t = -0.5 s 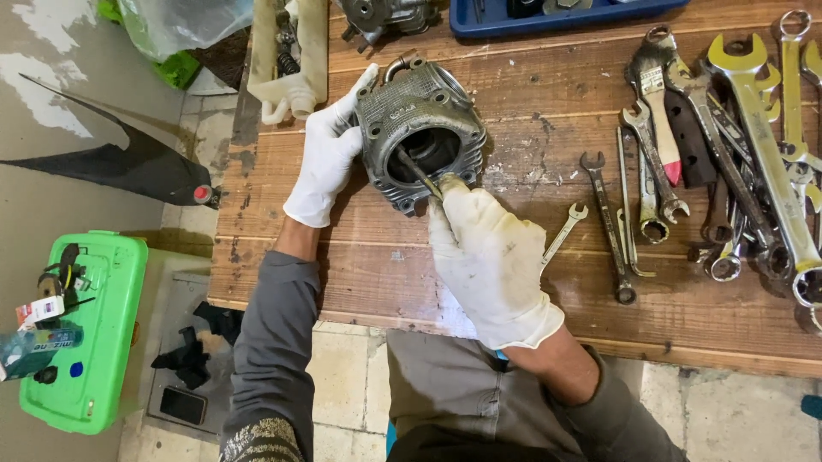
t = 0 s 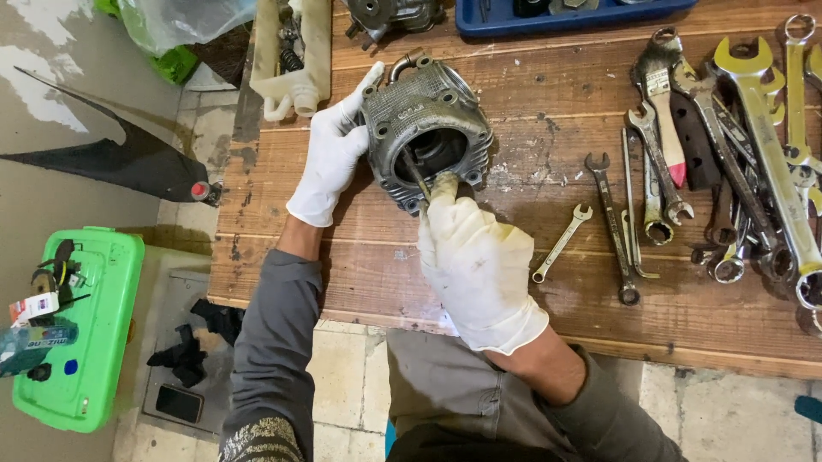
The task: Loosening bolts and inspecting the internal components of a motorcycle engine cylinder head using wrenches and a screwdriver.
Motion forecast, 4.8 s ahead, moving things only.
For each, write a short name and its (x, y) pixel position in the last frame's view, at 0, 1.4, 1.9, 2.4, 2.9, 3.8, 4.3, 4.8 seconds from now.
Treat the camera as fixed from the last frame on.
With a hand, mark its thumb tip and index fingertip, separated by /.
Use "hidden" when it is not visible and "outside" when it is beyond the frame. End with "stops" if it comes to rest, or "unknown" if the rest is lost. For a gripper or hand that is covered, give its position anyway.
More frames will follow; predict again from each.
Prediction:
grey metal cylinder head: (426, 131) (438, 143) (438, 143) (438, 143) (438, 143) (437, 149) (438, 147) (439, 155)
long thin metal rod tool: (419, 181) (458, 214) (455, 236) (450, 232) (445, 226) (450, 232) (461, 242) (493, 268)
left hand: (387, 128)/(380, 69) (471, 217)/(477, 200) (446, 213)/(460, 218) (446, 214)/(461, 219) (408, 219)/(423, 225) (432, 207)/(400, 116) (429, 212)/(400, 122) (445, 215)/(394, 125)
right hand: (426, 211)/(450, 185) (461, 224)/(483, 184) (463, 264)/(486, 260) (453, 266)/(481, 252) (463, 262)/(477, 270) (467, 256)/(458, 277) (487, 286)/(480, 300) (544, 337)/(537, 367)

